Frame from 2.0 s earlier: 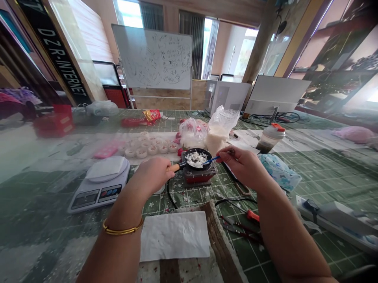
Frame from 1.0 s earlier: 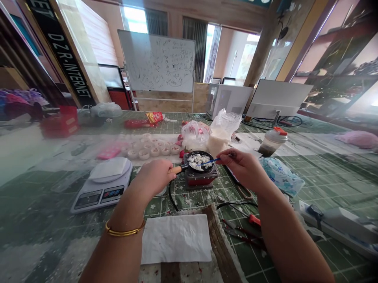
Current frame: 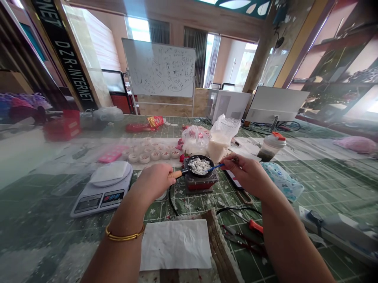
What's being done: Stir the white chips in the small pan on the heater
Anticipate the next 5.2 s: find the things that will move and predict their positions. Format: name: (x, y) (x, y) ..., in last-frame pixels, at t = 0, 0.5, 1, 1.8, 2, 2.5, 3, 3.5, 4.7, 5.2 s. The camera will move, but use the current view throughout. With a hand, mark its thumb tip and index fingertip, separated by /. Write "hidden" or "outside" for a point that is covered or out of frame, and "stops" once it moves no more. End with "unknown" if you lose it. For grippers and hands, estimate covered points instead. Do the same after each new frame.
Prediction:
blue stirring stick: (216, 167) (212, 161) (204, 166) (208, 166) (217, 159) (217, 161) (212, 158) (205, 160) (207, 168) (218, 160)
right hand: (227, 160)/(224, 163) (222, 162)/(218, 162) (217, 163)/(212, 163) (222, 161)/(218, 163) (225, 158)/(221, 159) (225, 158)/(220, 159) (218, 160)/(213, 158) (214, 161)/(209, 160) (221, 163)/(216, 165) (226, 157)/(223, 158)

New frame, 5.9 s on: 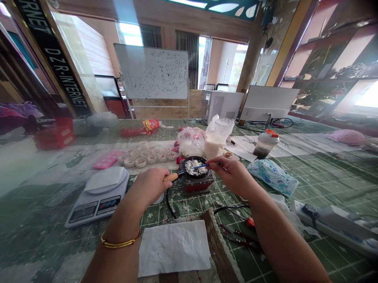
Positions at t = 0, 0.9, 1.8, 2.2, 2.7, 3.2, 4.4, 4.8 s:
blue stirring stick: (201, 166) (207, 166) (205, 164) (202, 171) (204, 173) (204, 173) (203, 173) (200, 158)
right hand: (213, 163)/(208, 164) (213, 161)/(210, 164) (214, 163)/(209, 163) (210, 178)/(206, 173) (280, 179)/(280, 176) unknown

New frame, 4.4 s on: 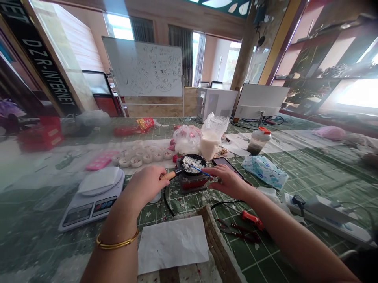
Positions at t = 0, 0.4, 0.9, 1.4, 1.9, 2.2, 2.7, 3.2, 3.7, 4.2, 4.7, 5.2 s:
blue stirring stick: (200, 171) (197, 156) (205, 157) (204, 165) (200, 162) (202, 161) (207, 162) (198, 166) (200, 163) (202, 157) (200, 161) (200, 166)
right hand: (209, 185)/(202, 172) (204, 153)/(200, 155) (211, 155)/(207, 157) (211, 159)/(208, 161) (209, 160)/(205, 160) (209, 159)/(206, 159) (213, 157)/(211, 158) (208, 165)/(203, 165) (209, 158)/(206, 159) (209, 158)/(205, 156) (207, 160)/(204, 161) (209, 160)/(205, 162)

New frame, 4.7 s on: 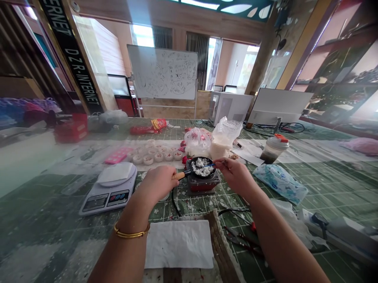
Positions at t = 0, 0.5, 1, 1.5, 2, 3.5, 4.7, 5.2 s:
blue stirring stick: (211, 164) (211, 169) (212, 166) (211, 170) (214, 164) (221, 165) (201, 167) (217, 166)
right hand: (219, 164)/(215, 165) (220, 164)/(216, 165) (223, 163)/(218, 163) (221, 166)/(216, 166) (221, 164)/(217, 163) (228, 162)/(225, 164) (215, 167)/(210, 165) (222, 163)/(217, 164)

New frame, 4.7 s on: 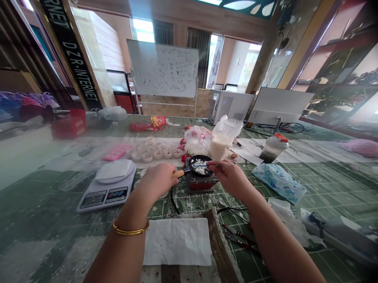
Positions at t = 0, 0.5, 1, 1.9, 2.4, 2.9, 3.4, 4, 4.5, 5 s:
blue stirring stick: (201, 165) (217, 164) (213, 162) (221, 194) (221, 194) (221, 194) (212, 195) (232, 177) (221, 160) (211, 164)
right hand: (216, 165)/(210, 163) (223, 162)/(218, 162) (226, 161)/(220, 162) (227, 174)/(221, 172) (238, 176)/(235, 164) (245, 169)/(241, 166) (222, 201)/(216, 203) (236, 174)/(233, 175) (230, 152)/(229, 154) (222, 160)/(218, 162)

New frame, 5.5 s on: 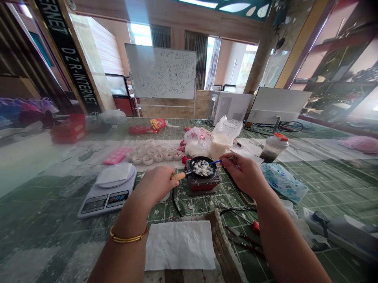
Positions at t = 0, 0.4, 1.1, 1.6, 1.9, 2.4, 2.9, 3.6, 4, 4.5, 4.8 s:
blue stirring stick: (215, 162) (211, 167) (214, 162) (213, 165) (215, 161) (213, 167) (207, 164) (212, 165) (209, 165) stops
right hand: (222, 161)/(219, 163) (219, 163)/(216, 166) (220, 161)/(216, 163) (220, 163)/(216, 165) (222, 160)/(217, 162) (219, 163)/(214, 165) (219, 164)/(215, 164) (219, 163)/(215, 163) (216, 166)/(211, 165) (218, 165)/(213, 165) (218, 166)/(214, 166)

